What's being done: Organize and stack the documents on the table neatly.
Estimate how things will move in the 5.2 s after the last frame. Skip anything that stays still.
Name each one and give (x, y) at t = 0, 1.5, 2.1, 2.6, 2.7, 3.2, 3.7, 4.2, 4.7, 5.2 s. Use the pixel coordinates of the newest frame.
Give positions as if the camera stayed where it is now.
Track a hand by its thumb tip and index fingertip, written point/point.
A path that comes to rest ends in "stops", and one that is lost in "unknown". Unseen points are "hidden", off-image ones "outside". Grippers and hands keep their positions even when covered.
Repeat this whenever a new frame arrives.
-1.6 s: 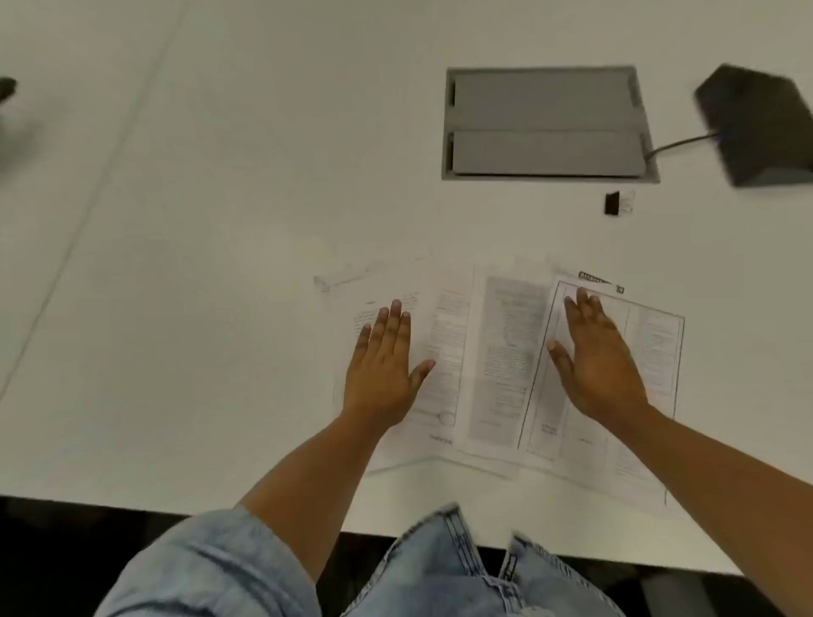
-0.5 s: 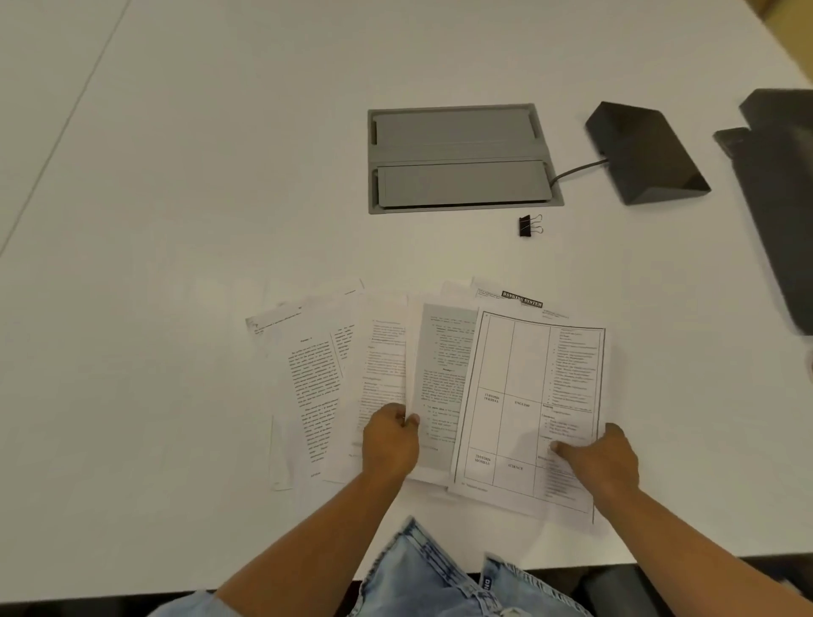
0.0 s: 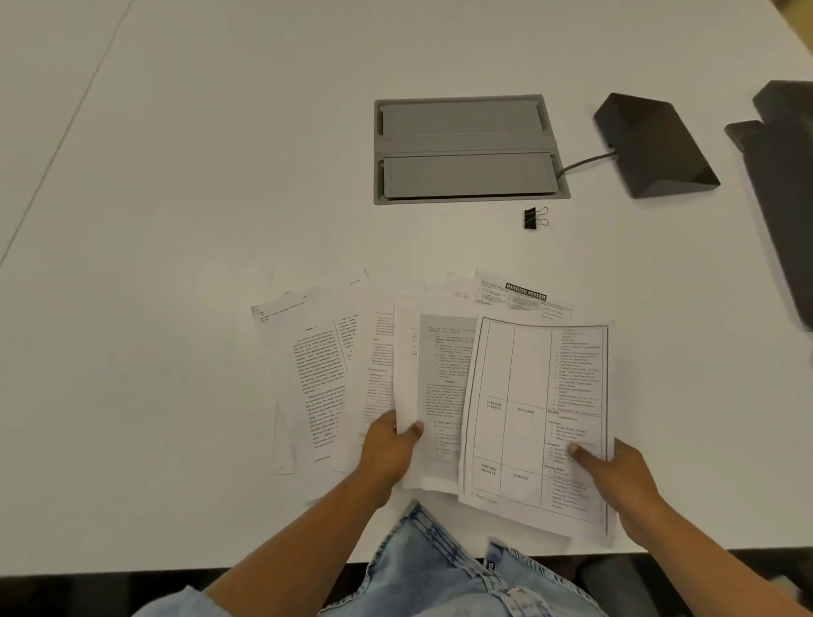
stack of printed papers: (527, 420) (500, 397) (500, 420) (574, 402) (581, 402) (563, 398) (553, 396) (555, 391) (533, 394) (531, 397)
sheets with eye diagrams: (375, 375) (375, 375) (375, 375) (410, 382) (405, 383) (411, 381) (410, 378) (402, 376) (355, 403) (359, 402)
left hand: (420, 418)/(418, 409) (423, 422)/(436, 426) (413, 396)/(433, 406) (399, 412)/(348, 395) (396, 413)/(344, 397) (394, 416)/(348, 402) (389, 409)/(355, 404) (387, 409)/(387, 412) (344, 443)/(311, 447) (346, 413)/(297, 406)
right hand: (567, 444)/(577, 437) (542, 423)/(536, 398) (549, 416)/(542, 407) (613, 426)/(611, 416) (619, 426)/(618, 415) (605, 420)/(605, 406) (589, 419)/(591, 409) (593, 416)/(597, 403) (565, 417)/(569, 411) (563, 424)/(564, 418)

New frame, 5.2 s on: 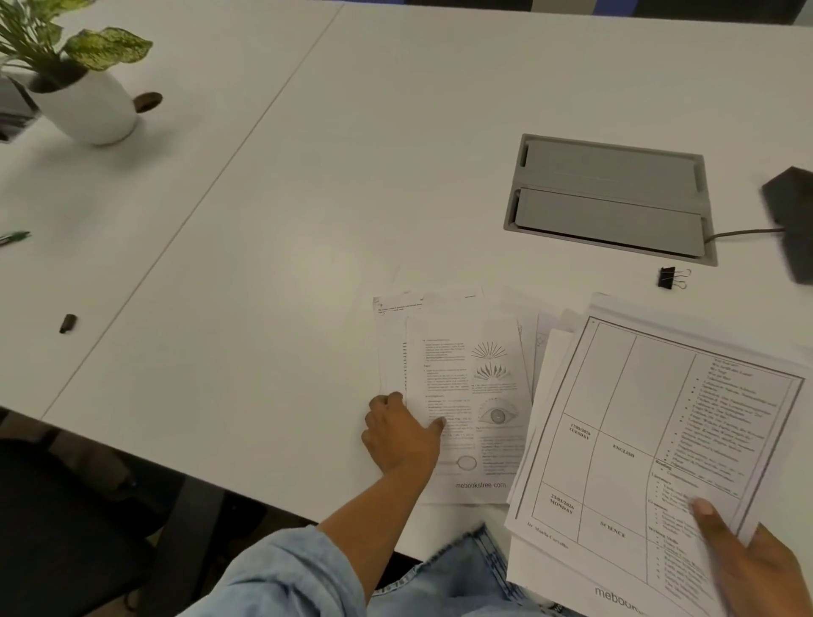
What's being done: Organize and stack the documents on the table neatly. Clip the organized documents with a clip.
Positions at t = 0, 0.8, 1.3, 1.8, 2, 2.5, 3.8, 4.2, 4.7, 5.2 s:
stack of printed papers: (654, 458) (658, 451) (646, 429) (545, 440) (555, 406) (582, 365) (586, 356) (561, 341) (457, 378) (448, 372)
sheets with eye diagrams: (467, 407) (460, 392) (466, 400) hidden hidden hidden hidden hidden hidden hidden
sheets headed Banking System: hidden hidden hidden (687, 379) (687, 379) (687, 379) (687, 379) (687, 379) (625, 414) (621, 418)
left hand: (442, 415)/(398, 395) (424, 388)/(406, 379) (444, 393)/(437, 373) (464, 373)/(484, 384) (498, 393)/(504, 375) (553, 326)/(529, 305) (531, 345)/(523, 323) (514, 359)/(500, 336) (421, 389)/(422, 384) (418, 386)/(418, 379)
right hand: (689, 497)/(686, 492) (709, 484)/(698, 482) (697, 462)/(691, 447) (593, 442)/(588, 421) (612, 428)/(611, 397) (618, 370)/(631, 338) (605, 385)/(610, 365) (623, 391)/(605, 375) (637, 445)/(682, 482) (603, 452)/(649, 466)

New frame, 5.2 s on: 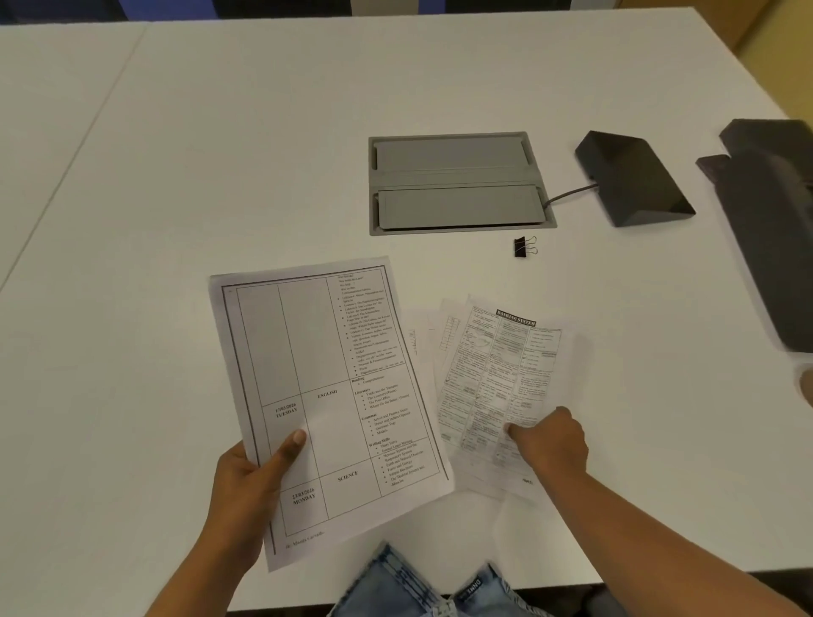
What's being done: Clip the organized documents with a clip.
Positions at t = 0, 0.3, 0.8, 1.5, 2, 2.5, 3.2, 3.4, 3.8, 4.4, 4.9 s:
stack of printed papers: (328, 405) (325, 407) (327, 406) (333, 398) (418, 389) (415, 389) (255, 451) (246, 463) (244, 448) (259, 427) (273, 409)
sheets headed Banking System: (502, 392) (498, 387) (500, 389) (607, 330) (440, 367) (407, 386) (252, 442) (238, 451) (236, 433) (254, 409) (271, 394)
sheets with long list table: hidden hidden hidden hidden hidden hidden (387, 387) (378, 389) (413, 397) (429, 386) (513, 338)
left hand: (298, 431)/(298, 422) (296, 435)/(295, 427) (299, 431)/(296, 424) (294, 416)/(290, 403) (319, 382)/(336, 369) (355, 398)/(357, 376) (202, 476)/(212, 460) (191, 491)/(200, 472) (196, 468)/(203, 453) (213, 445)/(219, 431) (222, 423)/(230, 410)
right hand: (501, 424)/(541, 423) (494, 428)/(541, 419) (501, 425)/(535, 419) (633, 374)/(633, 344) (490, 399)/(487, 360) (460, 451)/(464, 363) (402, 427)/(438, 412) (397, 434)/(426, 410) (449, 424)/(471, 419) (482, 410)/(488, 403) (585, 366)/(592, 350)

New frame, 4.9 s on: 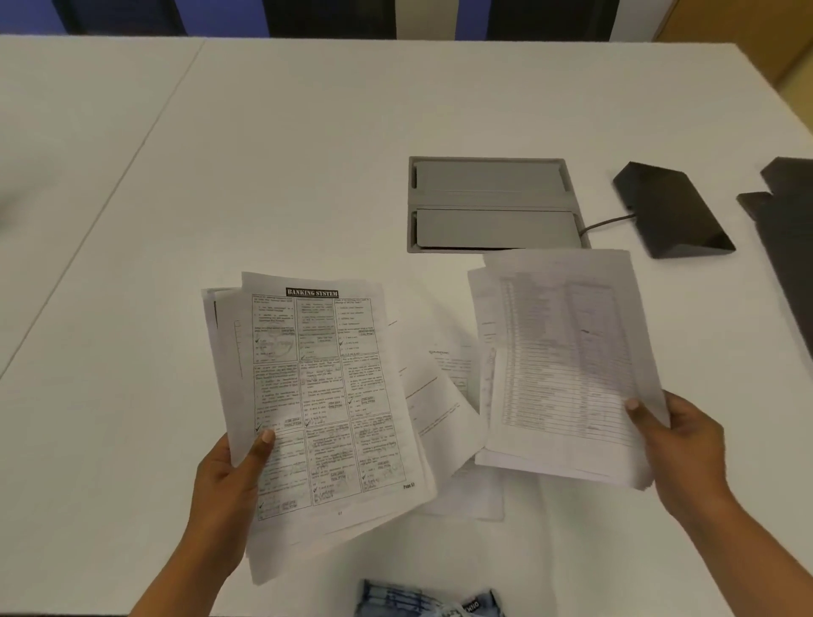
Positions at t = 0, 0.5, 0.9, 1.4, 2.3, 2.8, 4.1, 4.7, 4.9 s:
stack of printed papers: (318, 420) (381, 419) (443, 407) (457, 401) (560, 412) (568, 417) (572, 414) stops
sheets headed Banking System: (328, 407) (366, 393) hidden hidden hidden hidden hidden hidden hidden
sheets with long list table: (565, 369) (523, 368) (452, 381) (459, 387) (562, 400) (568, 405) (575, 401) stops
stapled question paper: (328, 386) (328, 386) (328, 386) (328, 386) (380, 413) (390, 412) (431, 417) (429, 407) (427, 408)
left hand: (271, 430)/(277, 418) (348, 418)/(353, 407) (341, 397)/(365, 382) (404, 409)/(402, 385) (383, 433)/(331, 439) (367, 425)/(357, 417) (400, 431)/(379, 413) (382, 427)/(383, 420) (387, 431)/(375, 419)
right hand: (628, 400)/(635, 384) (593, 408)/(583, 381) (511, 409)/(509, 382) (498, 447)/(496, 398) (601, 444)/(600, 427) (609, 449)/(608, 447) (619, 446)/(616, 435) (625, 443)/(622, 435) (624, 451)/(618, 435)

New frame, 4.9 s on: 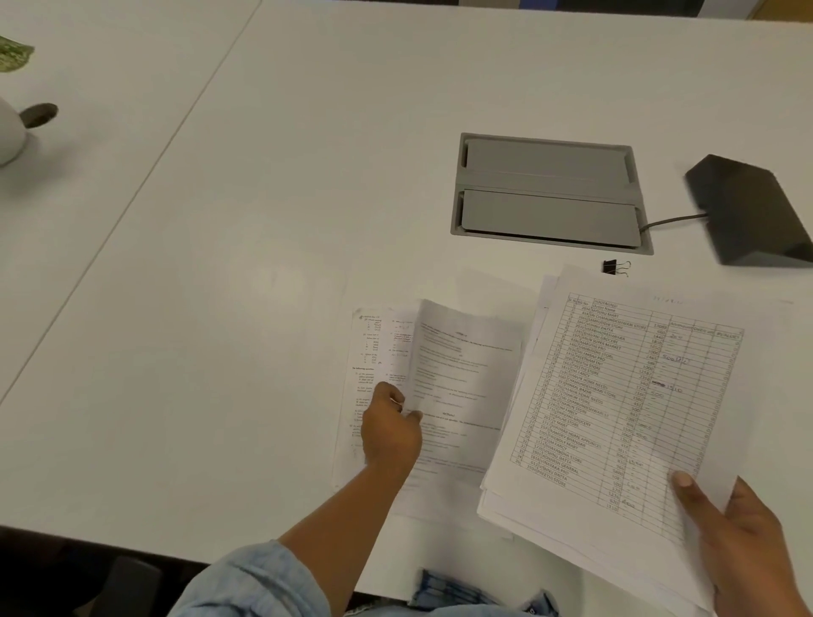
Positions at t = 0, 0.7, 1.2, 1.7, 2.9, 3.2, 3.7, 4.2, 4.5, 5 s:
stack of printed papers: (625, 426) (621, 429) (629, 435) (616, 431) (527, 388) (533, 352) (550, 353) (549, 355) (552, 385) (637, 441)
sheets with text and small grid: hidden (407, 352) (403, 365) (356, 375) (535, 373) (532, 352) (548, 357) (548, 358) (550, 385) (633, 437)
stapled question paper: (460, 397) (462, 404) (458, 412) (490, 446) (490, 446) (490, 446) (490, 446) (490, 446) (490, 446) (477, 388)
left hand: (415, 414)/(405, 402) (410, 387)/(417, 396) (385, 376)/(375, 362) (295, 368)/(309, 364) (460, 358)/(445, 341) (475, 369)/(474, 337) (504, 335)/(500, 309) (488, 350)/(484, 332) (494, 357)/(494, 345) (465, 427)/(420, 403)
right hand: (679, 472)/(671, 453) (672, 473)/(668, 455) (679, 478)/(680, 468) (667, 472)/(663, 456) (620, 405)/(591, 409) (584, 405)/(586, 371) (565, 362)/(591, 325) (556, 383)/(573, 345) (589, 422)/(585, 417) (646, 486)/(656, 473)

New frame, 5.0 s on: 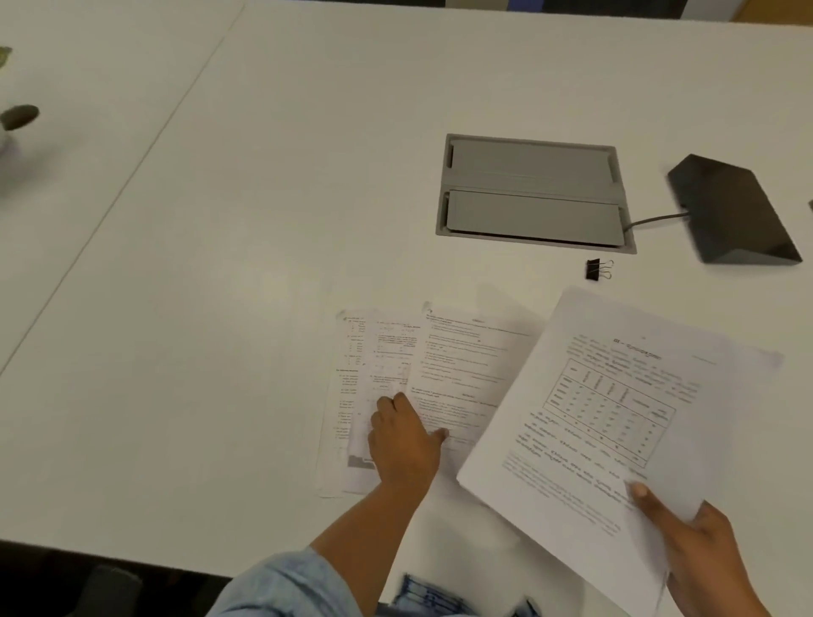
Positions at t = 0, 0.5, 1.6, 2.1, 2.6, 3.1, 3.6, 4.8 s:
stack of printed papers: (616, 439) (616, 441) (612, 427) (506, 408) (518, 349) (534, 314) (510, 294) (533, 320)
stapled question paper: (460, 388) (436, 400) (408, 370) (507, 388) (522, 341) (534, 314) (510, 287) (530, 318)
left hand: (448, 428)/(404, 404) (395, 421)/(363, 409) (361, 402)/(355, 388) (449, 405)/(446, 386) (468, 349)/(465, 328) (471, 341)/(475, 316) (470, 339)/(473, 311) (477, 326)/(481, 309)
right hand: (624, 483)/(634, 471) (626, 484)/(636, 478) (634, 460)/(633, 439) (553, 432)/(542, 403) (578, 375)/(570, 346) (584, 345)/(581, 318) (573, 375)/(564, 345) (538, 343)/(557, 303)

